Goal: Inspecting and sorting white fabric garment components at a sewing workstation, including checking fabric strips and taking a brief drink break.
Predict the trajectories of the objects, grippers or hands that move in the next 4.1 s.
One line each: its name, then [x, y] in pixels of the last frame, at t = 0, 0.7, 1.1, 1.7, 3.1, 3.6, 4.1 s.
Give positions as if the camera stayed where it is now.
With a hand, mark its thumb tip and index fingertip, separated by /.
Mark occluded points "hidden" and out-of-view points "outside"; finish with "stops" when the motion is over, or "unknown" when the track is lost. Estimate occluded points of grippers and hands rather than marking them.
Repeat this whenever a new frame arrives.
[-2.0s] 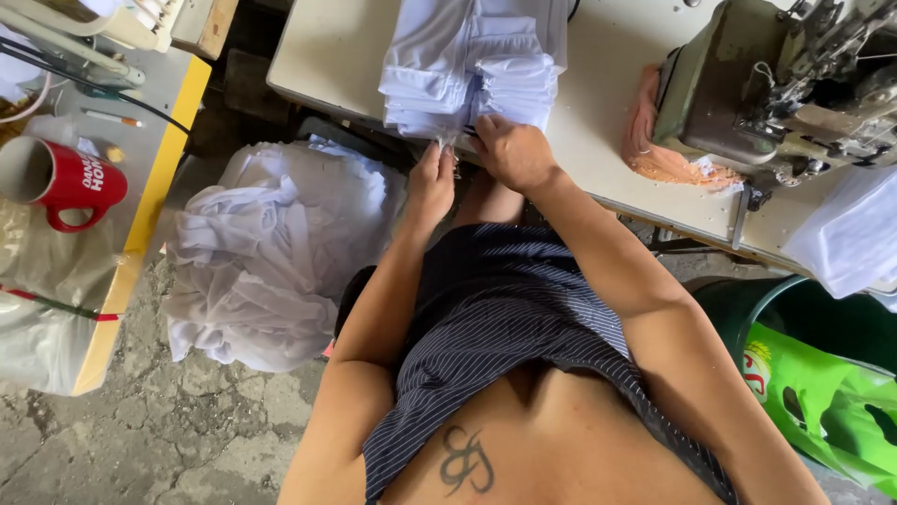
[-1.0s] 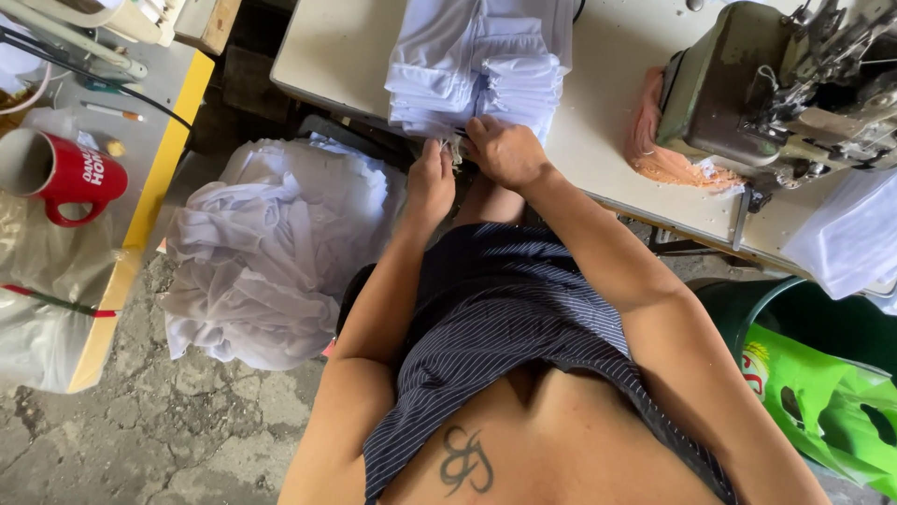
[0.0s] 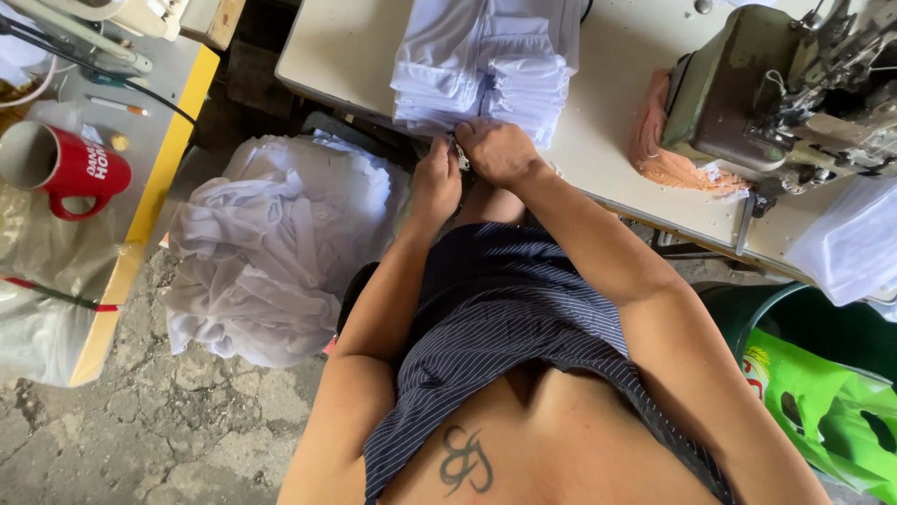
small black thread snips: [454, 137] [687, 151] [661, 159] [521, 169] [462, 152] stops
clump of white thread scraps: [460, 154] [548, 140] [598, 132] stops
left hand: [449, 154]/[453, 146] [573, 168]/[567, 157] [565, 143]/[577, 134] [468, 139]/[457, 141] [454, 161]/[444, 149] [455, 159]/[452, 158] [451, 161]/[449, 160]
right hand: [461, 137]/[465, 132] [672, 144]/[682, 151] [639, 158]/[658, 159] [506, 179]/[519, 162] [469, 148]/[477, 149] [465, 146]/[474, 147] [459, 146]/[463, 141]

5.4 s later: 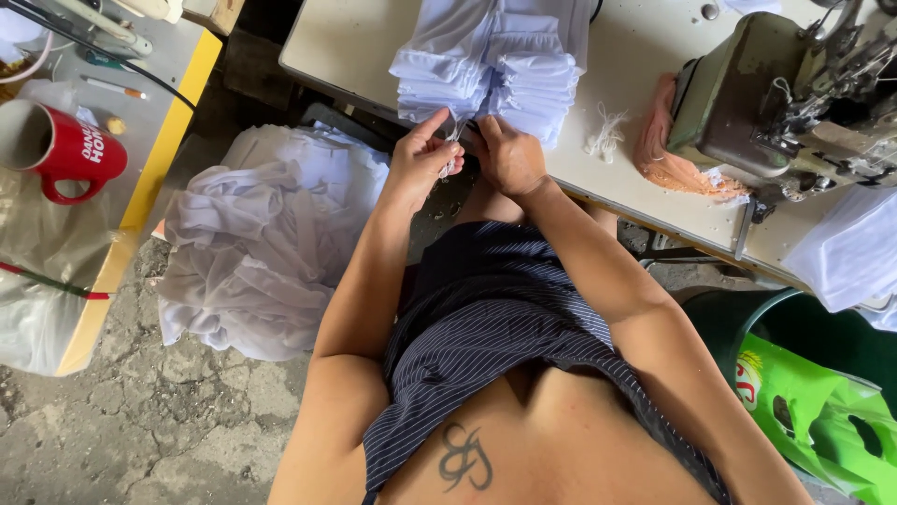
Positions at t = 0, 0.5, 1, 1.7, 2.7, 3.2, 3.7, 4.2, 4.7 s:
small black thread snips: [472, 129] [474, 128] [469, 128] [465, 127] [459, 130] [477, 121] [468, 124] [469, 142] [517, 207]
left hand: [457, 145]/[445, 114] [453, 142]/[438, 126] [453, 144]/[443, 131] [451, 144]/[436, 111] [454, 151]/[440, 113] [449, 139]/[435, 123] [454, 154]/[457, 155] [452, 151]/[453, 152] [528, 173]/[521, 170]
right hand: [469, 135]/[479, 126] [466, 132]/[481, 129] [464, 132]/[476, 132] [459, 131]/[471, 130] [455, 139]/[465, 133] [470, 133]/[469, 113] [462, 138]/[456, 103] [469, 149]/[478, 138] [513, 216]/[531, 208]

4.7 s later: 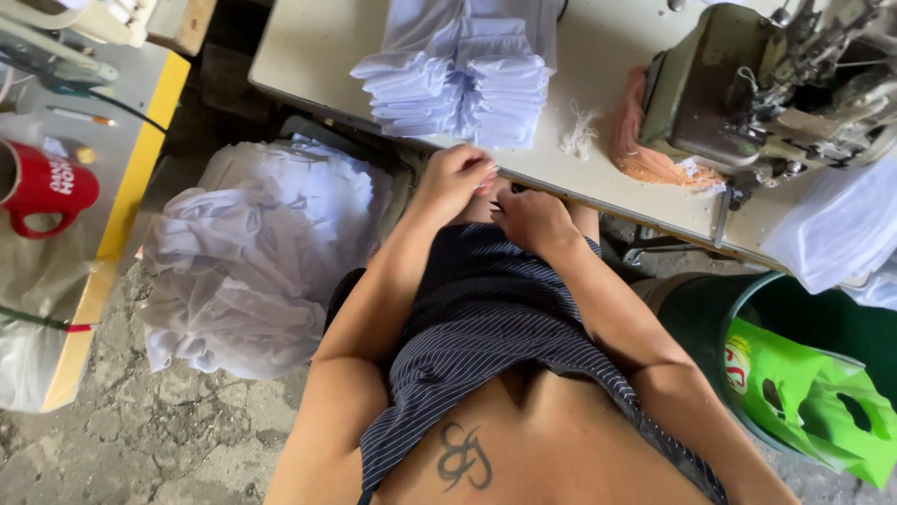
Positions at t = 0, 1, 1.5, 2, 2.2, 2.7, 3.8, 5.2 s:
stack of folded white fabric pieces: [461, 67] [461, 67] [461, 67] [458, 69] [458, 63] [458, 62] [478, 46] [478, 46]
small black thread snips: [496, 206] [501, 174] [454, 146] [504, 139] [501, 124] [474, 121] hidden [582, 82]
clump of white thread scraps: [579, 135] [579, 135] [579, 135] [579, 135] [579, 135] [579, 135] [588, 135] [796, 405]
green plastic bag: [810, 396] [810, 396] [810, 396] [810, 396] [810, 396] [810, 396] [810, 396] [832, 413]
left hand: [502, 172]/[495, 169] [453, 137]/[439, 137] [448, 148]/[440, 152] [477, 114]/[463, 107] [472, 108]/[469, 107] [468, 121]/[463, 122] [595, 152]/[600, 91] [842, 414]/[839, 404]
right hand: [492, 215]/[510, 206] [492, 182]/[508, 168] [462, 155]/[467, 145] [492, 146]/[509, 134] [494, 131]/[512, 126] [477, 128]/[488, 126] [581, 224]/[592, 222] [765, 422]/[758, 417]

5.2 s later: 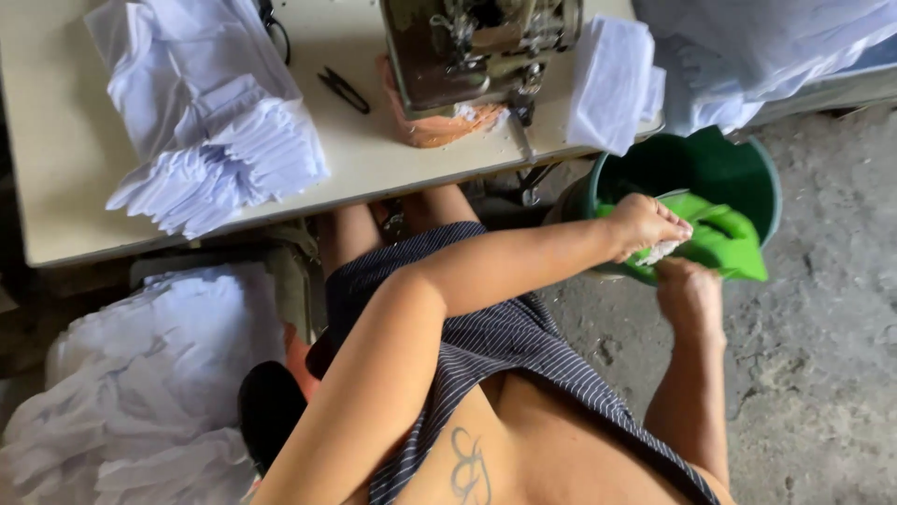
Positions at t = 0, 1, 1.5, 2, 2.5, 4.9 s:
stack of folded white fabric pieces: [210, 115] [210, 115] [228, 90] [143, 84] [454, 54] hidden
green plastic bag: [701, 236] [671, 226] stops
left hand: [693, 234]/[690, 227] [139, 47]/[143, 44] [146, 34]/[55, 31] outside [463, 167]/[478, 107] [396, 36]/[368, 18]
right hand: [662, 274]/[656, 273] [573, 207]/[578, 199] [491, 189]/[495, 177] [330, 187]/[315, 163] [428, 281]/[454, 181] unknown

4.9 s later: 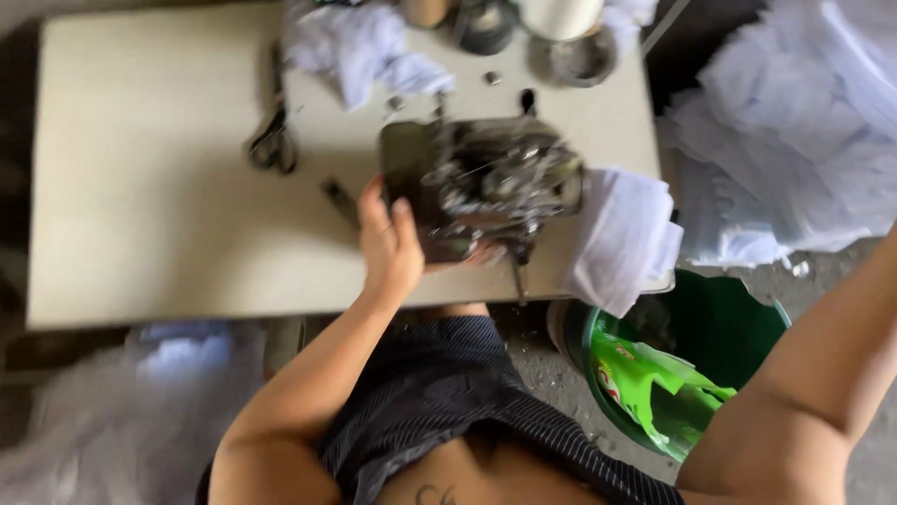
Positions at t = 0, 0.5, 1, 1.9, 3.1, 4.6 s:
left hand: [398, 206]/[380, 177] [353, 247]/[318, 213] outside outside outside outside

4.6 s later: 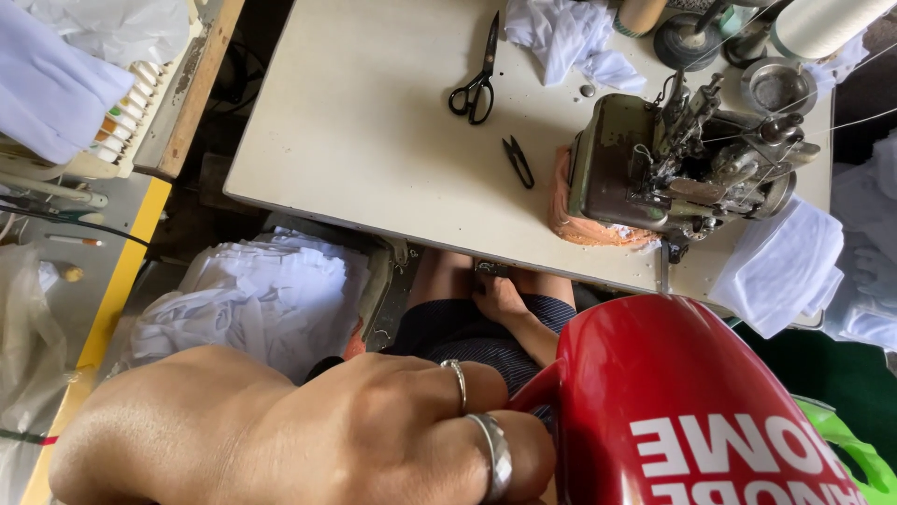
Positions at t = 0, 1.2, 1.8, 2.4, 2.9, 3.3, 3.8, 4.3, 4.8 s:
red mug with white lettering: [687, 414] [617, 387] [131, 287] outside outside [11, 305] stops
bunch of loose white fabric pieces: [210, 323] [210, 323] [210, 323] [210, 323] [210, 323] [210, 323] [148, 341] [155, 381] [163, 375]
left hand: [515, 498]/outside [484, 494]/[478, 467] [153, 330]/[152, 338] outside/[8, 341] [13, 306]/[27, 322] [66, 334]/[7, 381] [216, 327]/[126, 343] [134, 332]/[138, 326] [224, 351]/[176, 344]

